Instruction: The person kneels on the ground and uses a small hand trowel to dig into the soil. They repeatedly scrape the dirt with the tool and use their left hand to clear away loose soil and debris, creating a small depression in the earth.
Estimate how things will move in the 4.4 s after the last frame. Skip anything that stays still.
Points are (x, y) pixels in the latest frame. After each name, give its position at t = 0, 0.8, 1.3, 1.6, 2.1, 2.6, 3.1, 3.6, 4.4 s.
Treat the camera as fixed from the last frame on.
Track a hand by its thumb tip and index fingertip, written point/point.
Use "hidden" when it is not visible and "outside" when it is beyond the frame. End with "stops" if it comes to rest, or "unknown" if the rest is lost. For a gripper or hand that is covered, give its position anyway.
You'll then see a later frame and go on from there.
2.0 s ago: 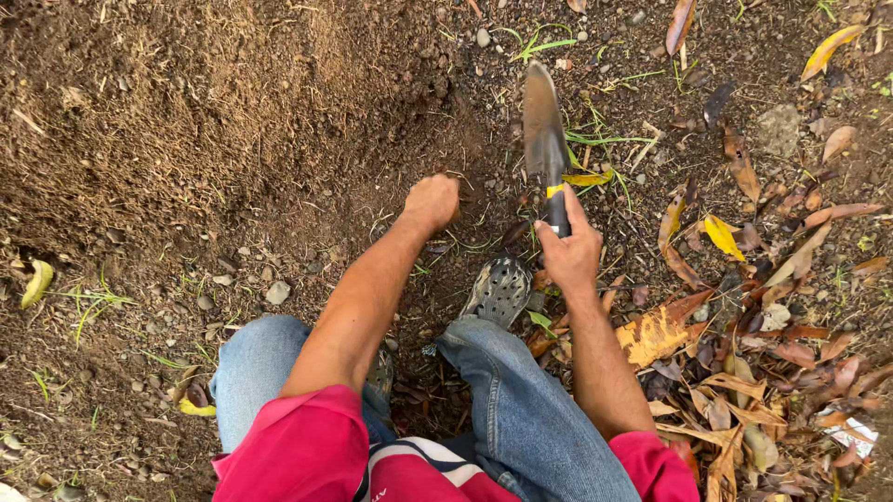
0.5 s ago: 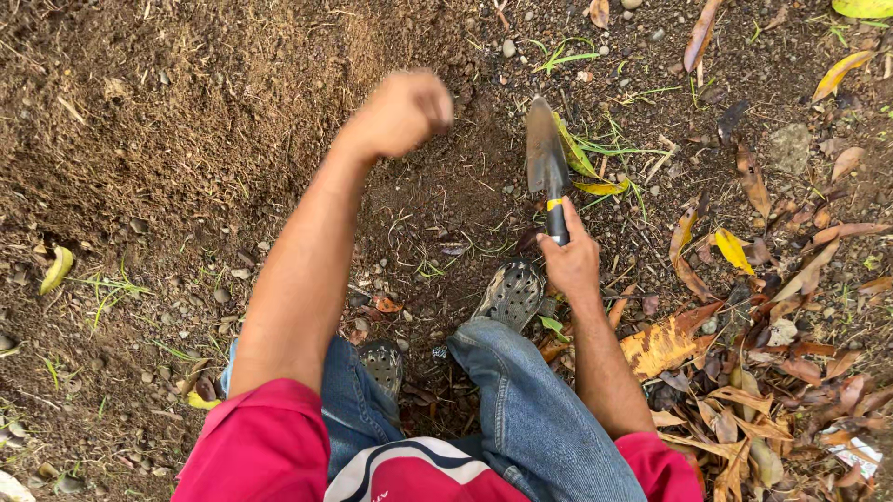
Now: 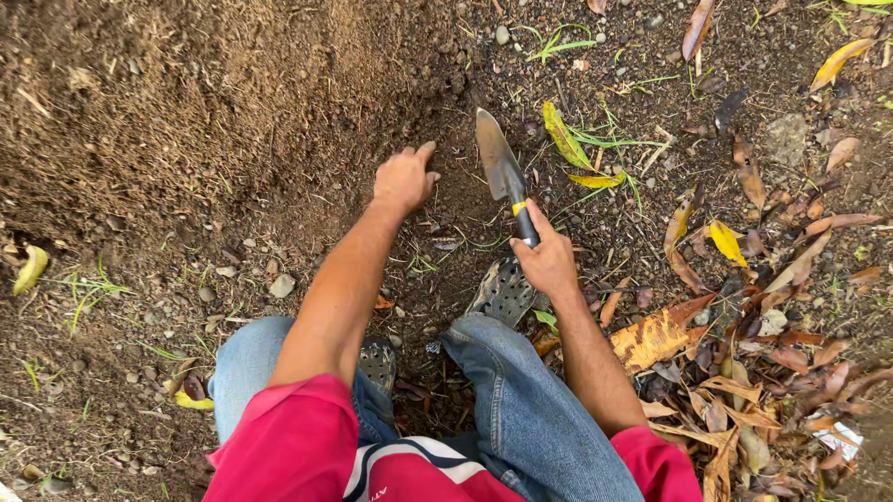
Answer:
metal hand trowel with black and yellow handle: (507, 176) (527, 146) (455, 214) (467, 184) (461, 181) (485, 178) (523, 193) (511, 160) (504, 136)
left hand: (434, 176)/(429, 149) (423, 158)/(414, 156) (410, 196)/(408, 199) (423, 182)/(421, 183) (383, 179)/(384, 174) (405, 181)/(398, 183) (454, 182)/(445, 169) (497, 149)/(478, 129) (489, 132)/(472, 124)
right hand: (515, 243)/(534, 198) (531, 221)/(553, 173) (500, 258)/(486, 217) (493, 236)/(487, 193) (491, 239)/(484, 195) (518, 238)/(514, 190) (531, 262)/(541, 211) (511, 213)/(519, 176) (508, 192)/(514, 145)

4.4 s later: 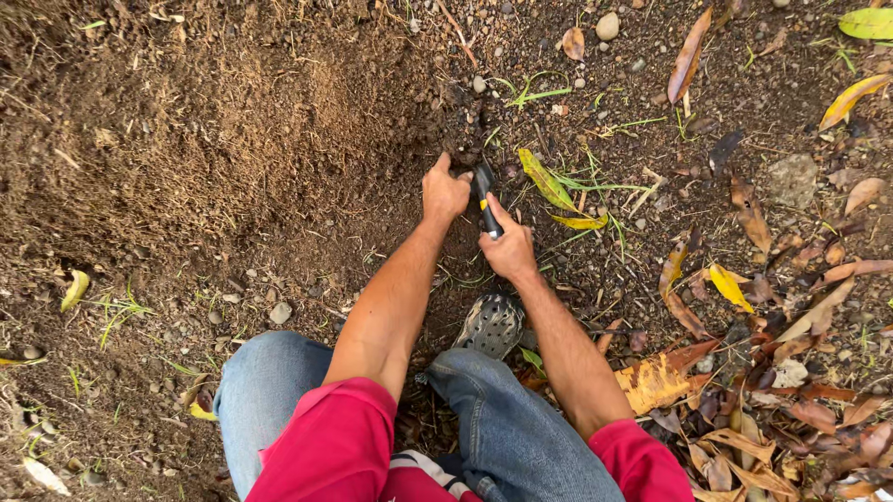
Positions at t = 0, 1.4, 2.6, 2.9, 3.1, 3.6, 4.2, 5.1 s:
metal hand trowel with black and yellow handle: (481, 181) (454, 163) (442, 158) (443, 155) (459, 154) (487, 169) (520, 205) (514, 181)
clump of loose brown soil: (466, 156) (408, 126) (400, 124) (401, 117) (415, 115) hidden hidden hidden
left hand: (469, 175)/(454, 166) (382, 105)/(386, 111) (386, 102)/(376, 89) (406, 110)/(380, 71) (400, 111)/(387, 83) (421, 122)/(417, 104) (494, 187)/(486, 206) (505, 185)/(486, 186)
right hand: (485, 234)/(492, 190) (485, 223)/(475, 179) (497, 228)/(475, 169) (500, 218)/(477, 157) (516, 219)/(494, 155) (543, 234)/(521, 169) (532, 241)/(524, 207) (518, 242)/(520, 194)

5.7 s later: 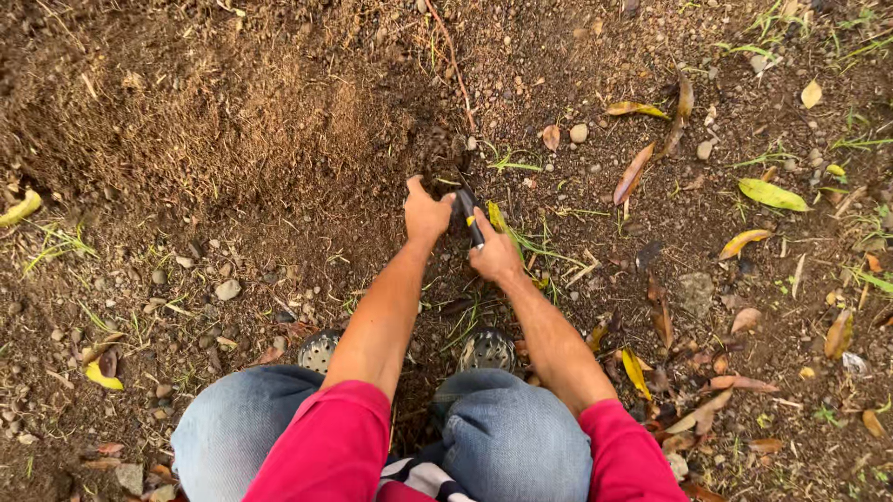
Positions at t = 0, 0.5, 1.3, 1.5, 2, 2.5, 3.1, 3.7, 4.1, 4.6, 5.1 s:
metal hand trowel with black and yellow handle: (465, 202) (458, 204) (456, 118) (458, 116) (463, 135) (463, 162) (472, 202) (472, 216) (483, 242) (482, 254) (479, 247)
clump of loose brown soil: (441, 181) (431, 159) (418, 87) (423, 95) hidden hidden hidden hidden hidden hidden hidden
left hand: (453, 197)/(418, 179) (452, 168)/(413, 153) (400, 81)/(405, 77) (396, 95)/(406, 63) (429, 138)/(419, 143) (435, 174)/(433, 175) (439, 211)/(438, 219) (425, 116)/(427, 124) (475, 243)/(468, 258) (472, 258)/(466, 271) (468, 250)/(464, 254)
right hand: (476, 253)/(482, 208) (471, 257)/(474, 209) (490, 190)/(496, 141) (489, 189)/(497, 142) (484, 203)/(500, 158) (482, 223)/(495, 180) (481, 257)/(497, 219) (477, 273)/(497, 232) (492, 292)/(499, 249) (488, 297)/(490, 262) (481, 299)/(487, 255)

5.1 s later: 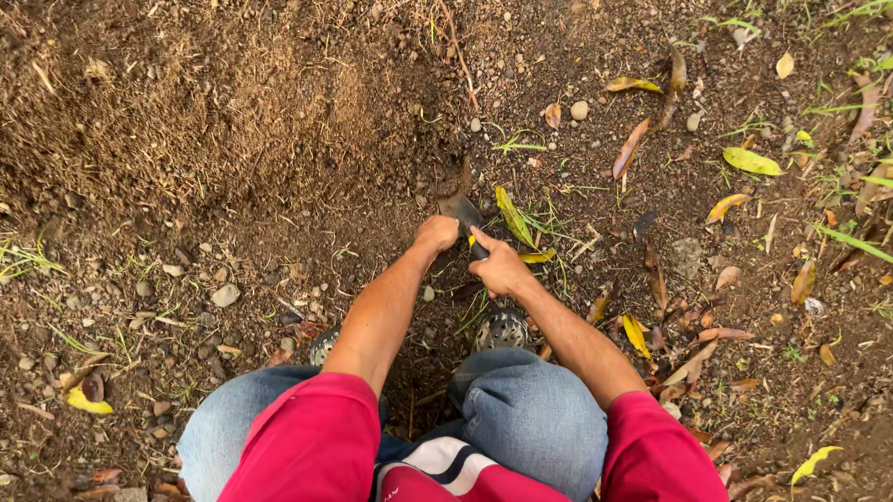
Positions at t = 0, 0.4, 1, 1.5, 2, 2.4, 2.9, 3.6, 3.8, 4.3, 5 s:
metal hand trowel with black and yellow handle: (466, 222) (454, 211) (445, 199) (440, 128) (436, 102) (447, 93) (461, 100) (462, 118) (467, 123) (467, 181) (449, 249)
clump of loose brown soil: hidden (431, 183) (418, 160) (398, 85) (397, 80) hidden hidden hidden hidden hidden hidden
left hand: (454, 226)/(449, 231) (435, 201)/(406, 196) (441, 183)/(398, 161) (385, 95)/(376, 81) (382, 75)/(375, 67) (382, 104)/(386, 69) (407, 103)/(408, 95) (420, 123)/(418, 121) (423, 118)/(422, 120) (444, 189)/(431, 188) (441, 253)/(441, 268)
right hand: (474, 269)/(477, 226) (465, 259)/(465, 212) (469, 258)/(459, 212) (471, 192)/(469, 144) (475, 164)/(472, 116) (481, 156)/(483, 109) (485, 165)/(495, 120) (488, 177)/(496, 137) (484, 183)/(496, 142) (477, 240)/(485, 200) (451, 291)/(456, 256)

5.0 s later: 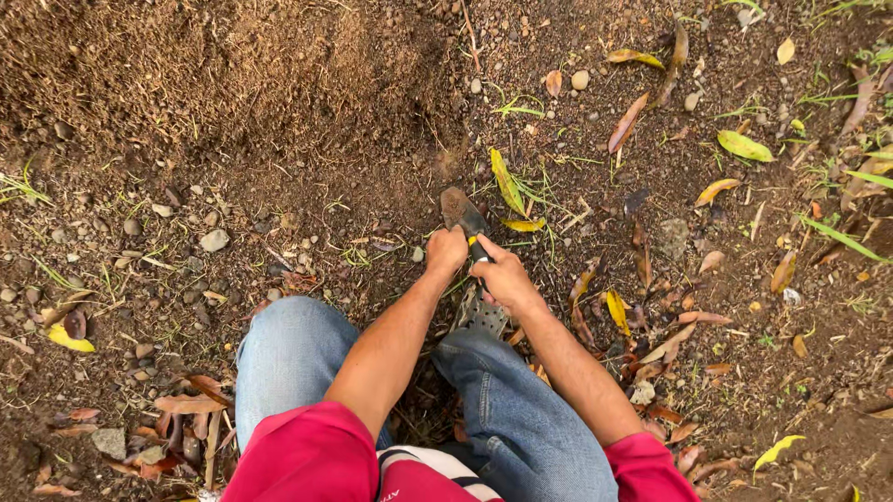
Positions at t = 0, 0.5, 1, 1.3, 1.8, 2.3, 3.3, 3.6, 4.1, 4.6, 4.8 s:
metal hand trowel with black and yellow handle: (467, 224) (461, 224) (457, 222) (459, 202) (456, 199) (469, 148) (484, 134) (483, 137) (486, 200) (484, 226) (472, 248)
clump of loose brown soil: hidden hidden hidden (437, 166) (437, 158) (435, 107) (434, 92) hidden hidden hidden hidden
left hand: (455, 226)/(453, 240) (449, 221)/(441, 233) (447, 207)/(428, 213) (445, 195)/(415, 165) (451, 168)/(415, 133) (425, 107)/(414, 88) (429, 106)/(424, 87) (427, 117)/(422, 106) (439, 125)/(444, 141) (469, 224)/(461, 239) (458, 244)/(453, 253)
right hand: (473, 271)/(477, 235) (459, 272)/(468, 231) (453, 273)/(460, 225) (468, 260)/(473, 208) (470, 249)/(469, 203) (494, 210)/(494, 161) (511, 198)/(515, 154) (508, 206)/(517, 159) (502, 255)/(504, 216) (504, 278)/(500, 234) (493, 290)/(487, 254)

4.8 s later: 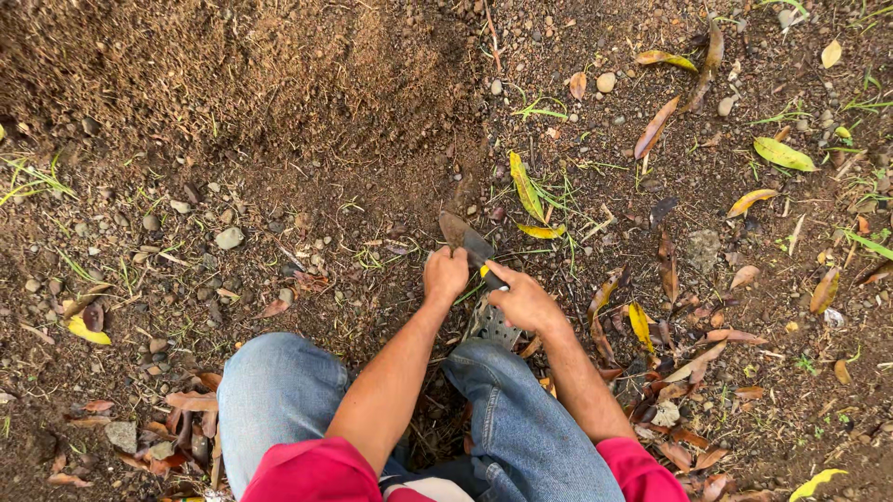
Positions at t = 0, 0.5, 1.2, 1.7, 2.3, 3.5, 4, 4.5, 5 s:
metal hand trowel with black and yellow handle: (473, 251) (453, 219) (434, 198) (446, 156) (477, 102) (446, 204) (447, 213) (435, 229) (413, 214)
clump of loose brown soil: hidden hidden (409, 170) (413, 108) (424, 57) hidden hidden hidden hidden
left hand: (460, 246)/(455, 254) (433, 212)/(427, 221) (423, 198)/(379, 154) (412, 127)/(400, 100) (402, 77)/(394, 37) (403, 208)/(370, 174) (398, 211)/(372, 175) (396, 217)/(377, 182) (393, 224)/(383, 182)
right hand: (491, 299)/(488, 259) (461, 260)/(461, 226) (450, 241)/(443, 202) (469, 222)/(469, 181) (496, 180)/(501, 142) (472, 245)/(462, 209) (484, 255)/(468, 220) (464, 273)/(453, 237) (429, 249)/(424, 217)

